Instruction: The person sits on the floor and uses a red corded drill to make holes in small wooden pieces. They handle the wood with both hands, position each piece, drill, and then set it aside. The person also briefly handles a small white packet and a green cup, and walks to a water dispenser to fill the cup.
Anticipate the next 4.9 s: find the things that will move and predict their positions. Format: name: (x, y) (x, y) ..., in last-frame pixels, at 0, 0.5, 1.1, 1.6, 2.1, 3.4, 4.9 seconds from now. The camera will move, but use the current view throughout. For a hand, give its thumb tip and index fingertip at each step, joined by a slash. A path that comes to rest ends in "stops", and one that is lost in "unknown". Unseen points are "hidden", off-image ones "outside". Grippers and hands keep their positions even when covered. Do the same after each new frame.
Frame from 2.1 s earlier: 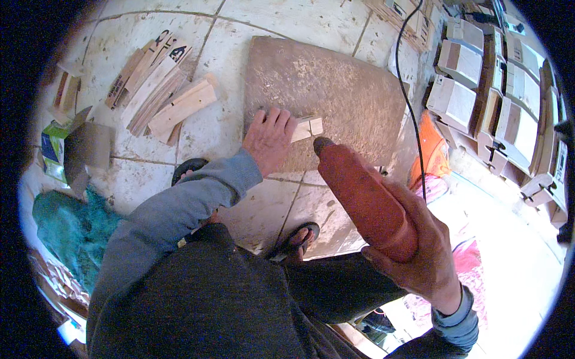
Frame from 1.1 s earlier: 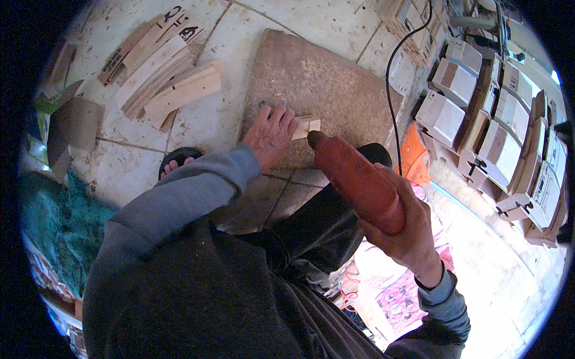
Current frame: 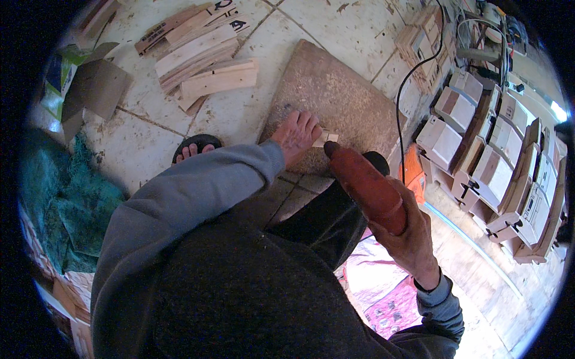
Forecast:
red corded drill: (367, 188) (397, 214) (378, 208) (372, 205) (373, 203) (353, 189) (345, 187)
small stack of wooden slats: (321, 138) (320, 138) (305, 136) stops
thin metal drill bit: (322, 142) (334, 152) (320, 151) (313, 148) (316, 146) (301, 138) hidden
left hand: (307, 139)/(309, 130) (305, 136)/(308, 125) (283, 143)/(293, 123) (286, 145)/(295, 126) (285, 145)/(295, 126) (294, 151)/(297, 129) (297, 137)/(296, 126)
right hand: (374, 224)/(390, 180) (404, 254)/(428, 211) (385, 247)/(408, 200) (379, 248)/(401, 197) (381, 245)/(403, 194) (360, 228)/(377, 174) (355, 225)/(366, 174)

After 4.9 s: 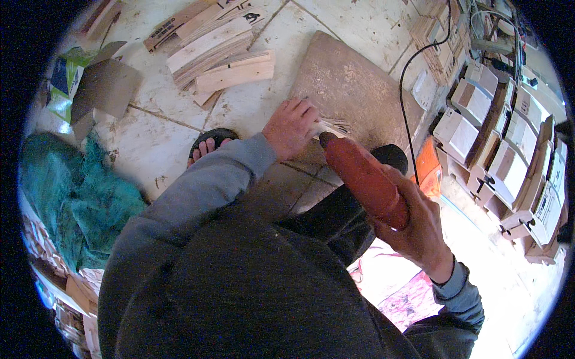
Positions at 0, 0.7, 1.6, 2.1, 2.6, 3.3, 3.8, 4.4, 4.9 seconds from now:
red corded drill: (366, 181) (405, 209) (443, 197) (382, 167) (374, 153) (325, 143) (330, 143) (320, 144) (326, 146)
small stack of wooden slats: (323, 128) (329, 133) (276, 81) (247, 73) (238, 25) stops
black T-shaped chuck key: hidden hidden (382, 183) (382, 183) (382, 183) (371, 176) (372, 195) (369, 150) (369, 150)
thin metal drill bit: hidden (339, 149) (477, 128) (426, 117) (435, 110) (377, 135) hidden hidden hidden
left hand: (315, 129)/(314, 119) (314, 129)/(316, 115) (262, 99)/(270, 71) (322, 73)/(327, 51) (399, 146)/(396, 131) (337, 158)/(341, 129) (364, 148)/(358, 114) (355, 144)/(353, 124) (362, 148)/(355, 128)
right hand: (375, 220)/(387, 169) (413, 257)/(437, 206) (452, 220)/(443, 196) (386, 192)/(378, 165) (360, 178)/(365, 151) (368, 183)/(374, 178) (367, 195)/(370, 193) (367, 152)/(364, 150) (369, 152)/(366, 148)

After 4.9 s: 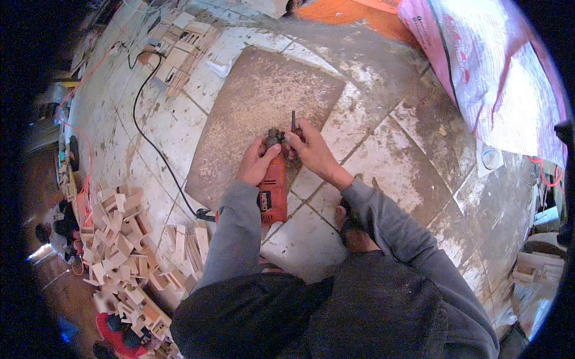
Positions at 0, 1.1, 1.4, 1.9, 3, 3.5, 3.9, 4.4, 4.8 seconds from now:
red corded drill: (271, 188) (283, 187) (288, 188) (286, 190) (290, 193) (284, 196) (283, 193) (279, 193) (271, 198)
black T-shaped chuck key: (291, 128) (323, 121) (330, 120) (301, 131) (342, 129) (345, 150) (349, 151) (355, 154) (355, 154)
left hand: (281, 145)/(274, 138) (296, 150)/(289, 133) (299, 148)/(282, 138) (294, 150)/(286, 143) (299, 152)/(282, 142) (297, 152)/(277, 144) (295, 155)/(277, 146) (281, 144)/(271, 138) (246, 168)/(243, 160)
right hand: (286, 136)/(289, 132) (306, 117)/(301, 107) (325, 123)/(325, 123) (299, 136)/(301, 137) (337, 129)/(337, 130) (349, 144)/(346, 136) (286, 121)/(285, 128) (334, 109)/(331, 108) (376, 141)/(372, 133)

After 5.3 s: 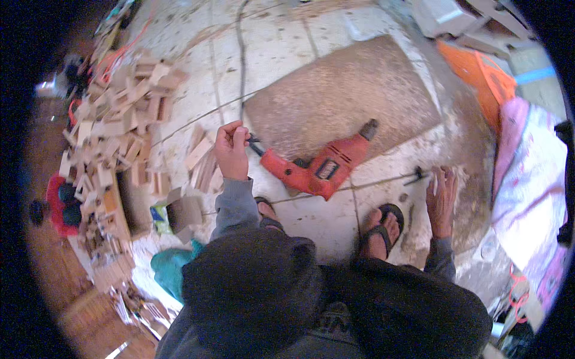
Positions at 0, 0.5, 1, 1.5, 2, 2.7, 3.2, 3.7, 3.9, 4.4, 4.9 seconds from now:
red corded drill: (329, 168) (340, 168) (336, 176) (333, 175) (331, 179) (336, 175) (343, 170) (347, 173) (355, 173) (357, 3) hidden
black T-shaped chuck key: (417, 176) (417, 176) (273, 112) (267, 117) (263, 122) (260, 124) (266, 131) (260, 142) (259, 139) (162, 39) hidden
left hand: (244, 129)/(243, 123) (259, 136)/(255, 134) (259, 133)/(259, 125) (261, 134)/(259, 125) (260, 131)/(257, 124) (259, 120)/(255, 121) (251, 127)/(257, 124) (237, 136)/(248, 132) (228, 131)/(246, 128) (131, 27)/(139, 22) unknown
right hand: (434, 184)/(433, 171) (428, 152)/(426, 144) (268, 122)/(272, 123) (265, 122)/(270, 118) (261, 126)/(264, 120) (267, 128)/(267, 117) (363, 167)/(372, 161) (361, 155)/(352, 152) (369, 152)/(358, 149) unknown

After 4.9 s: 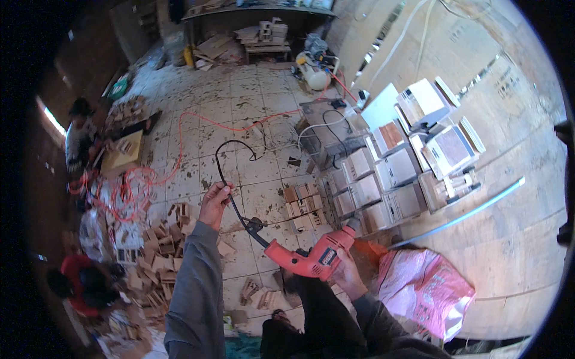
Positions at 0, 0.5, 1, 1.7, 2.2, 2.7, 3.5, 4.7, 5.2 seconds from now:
red corded drill: (322, 257) (308, 163) (317, 114) (320, 121) (325, 116) (330, 117) stops
black T-shaped chuck key: (254, 224) (261, 143) (278, 110) (293, 110) (294, 116) (306, 112) hidden hidden hidden
worn brown rectangular board: (287, 287) (287, 287) (287, 287) (287, 287) (287, 287) (287, 287) (287, 287) (287, 287) (316, 286)
left hand: (226, 188)/(228, 186) (240, 119)/(236, 120) (248, 91)/(250, 93) (268, 97)/(271, 100) (271, 97)/(273, 99) (282, 92)/(284, 94) (272, 155)/(271, 156) (299, 257)/(304, 252) (303, 257)/(302, 255)
right hand: (340, 250)/(335, 242) (320, 163)/(315, 165) (326, 111)/(327, 117) (325, 121)/(330, 130) (336, 115)/(344, 121) (330, 122)/(346, 124) (257, 213)/(261, 218) (267, 276)/(263, 279) (293, 297)/(291, 296)

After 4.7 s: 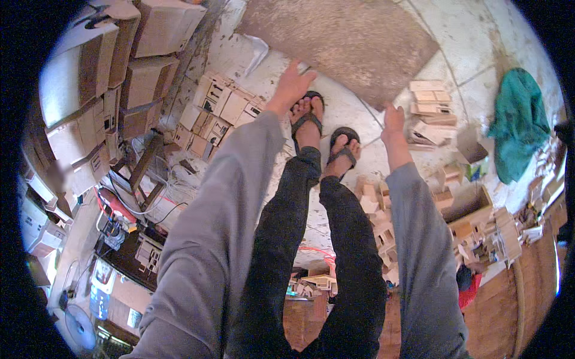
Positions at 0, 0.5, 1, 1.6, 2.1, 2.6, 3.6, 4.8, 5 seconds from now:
worn brown rectangular board: (341, 40) (370, 11) outside (133, 121) (131, 119) (131, 119) hidden hidden hidden
left hand: (316, 74)/(300, 62) (312, 80)/(309, 77) (267, 170)/(268, 167) (306, 200)/(305, 193) (278, 198)/(277, 190) (245, 156)/(238, 143) outside unknown
right hand: (384, 102)/(389, 101) (440, 97)/(435, 90) unknown

